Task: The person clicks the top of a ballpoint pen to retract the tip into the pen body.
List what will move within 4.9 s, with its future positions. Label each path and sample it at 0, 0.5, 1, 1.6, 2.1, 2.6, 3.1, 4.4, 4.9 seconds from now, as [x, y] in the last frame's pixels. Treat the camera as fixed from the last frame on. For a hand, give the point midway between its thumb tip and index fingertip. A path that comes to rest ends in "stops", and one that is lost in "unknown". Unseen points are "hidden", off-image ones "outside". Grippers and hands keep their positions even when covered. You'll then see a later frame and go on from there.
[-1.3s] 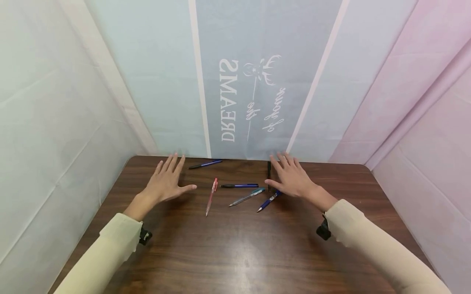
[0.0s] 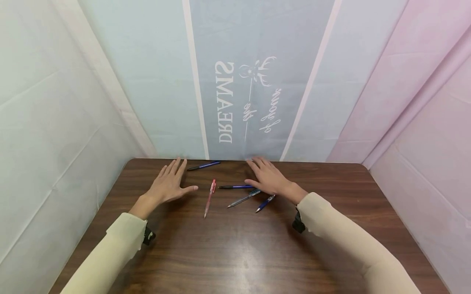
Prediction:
left hand: [193, 174] [193, 174] [194, 173] [195, 171] [197, 170] [198, 171] [198, 171] [199, 177] [202, 178]
right hand: [249, 171] [240, 169] [233, 167] [226, 167] [222, 167] [219, 168] [220, 169] [221, 172] [221, 165]

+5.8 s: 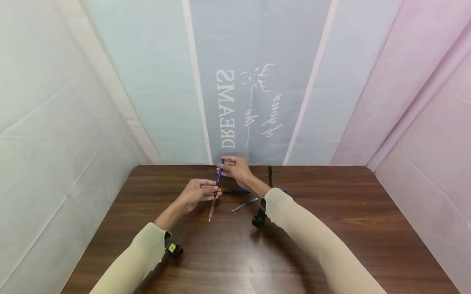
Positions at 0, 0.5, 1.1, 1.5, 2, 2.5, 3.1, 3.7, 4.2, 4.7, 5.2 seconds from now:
blue pen with black grip: [219, 178] [220, 181] [221, 185] [218, 185] [210, 188] [204, 196] [191, 202] [185, 208] stops
left hand: [220, 188] [223, 191] [224, 193] [221, 194] [213, 198] [205, 206] [191, 212] [184, 219] stops
right hand: [223, 162] [222, 167] [221, 170] [219, 170] [212, 174] [205, 182] [195, 188] [189, 194] [189, 197] stops

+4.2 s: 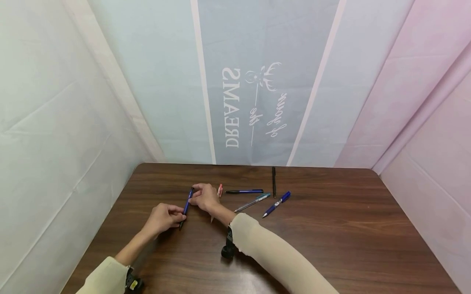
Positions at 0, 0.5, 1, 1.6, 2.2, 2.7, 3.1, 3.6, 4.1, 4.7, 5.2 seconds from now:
blue pen with black grip: [186, 208] [186, 210] [187, 210] [194, 194] stops
red translucent pen: [219, 192] [219, 192] [219, 192] [219, 192] [219, 192] [219, 192] [219, 192] [219, 192] [217, 205] stops
left hand: [186, 219] [185, 218] [186, 218] [184, 211] [199, 203] [205, 203] [210, 204] [215, 207] [218, 210] stops
right hand: [192, 195] [192, 197] [193, 196] [202, 189] [210, 187] [218, 186] [221, 189] stops

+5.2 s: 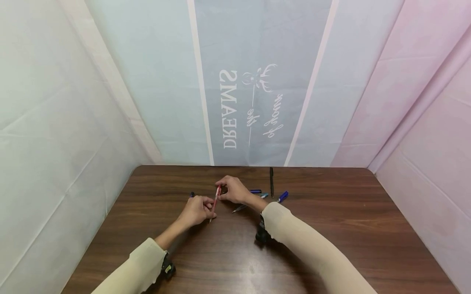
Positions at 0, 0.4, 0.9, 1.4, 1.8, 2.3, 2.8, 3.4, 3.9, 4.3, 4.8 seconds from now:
right hand: [219, 192] [219, 192] [220, 189] [221, 185] [219, 183] [220, 181] [220, 184] [220, 184] [220, 183] [220, 185] [216, 187]

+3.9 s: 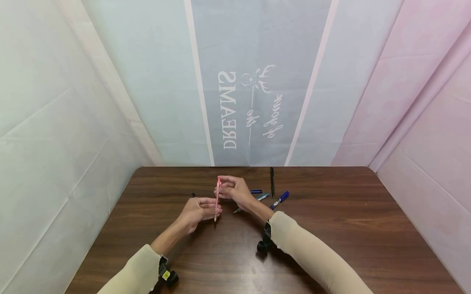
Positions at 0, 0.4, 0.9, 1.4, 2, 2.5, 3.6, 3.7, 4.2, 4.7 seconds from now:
red translucent pen: [217, 201] [215, 203] [212, 205] [208, 207] [204, 209] [199, 210] [196, 211] stops
left hand: [221, 208] [218, 209] [214, 211] [211, 214] [207, 217] [202, 218] [198, 219] stops
right hand: [221, 184] [220, 186] [217, 189] [213, 192] [209, 194] [206, 196] [203, 198] stops

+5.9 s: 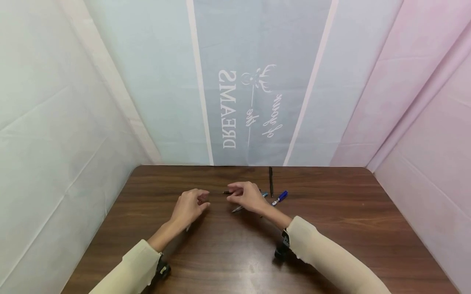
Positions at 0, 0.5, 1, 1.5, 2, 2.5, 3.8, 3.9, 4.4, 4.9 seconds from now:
blue pen with black grip: [228, 193] [228, 193] [228, 193] [228, 193] [241, 192] [242, 188] [242, 189] [243, 189] [245, 189] [242, 185]
left hand: [211, 201] [221, 196] [228, 194] [234, 194] [237, 193] [237, 193] [237, 192] [237, 192] [240, 194] [241, 197]
right hand: [230, 194] [240, 193] [249, 192] [255, 189] [256, 189] [256, 188] [254, 188] [254, 186] [256, 179] [253, 175]

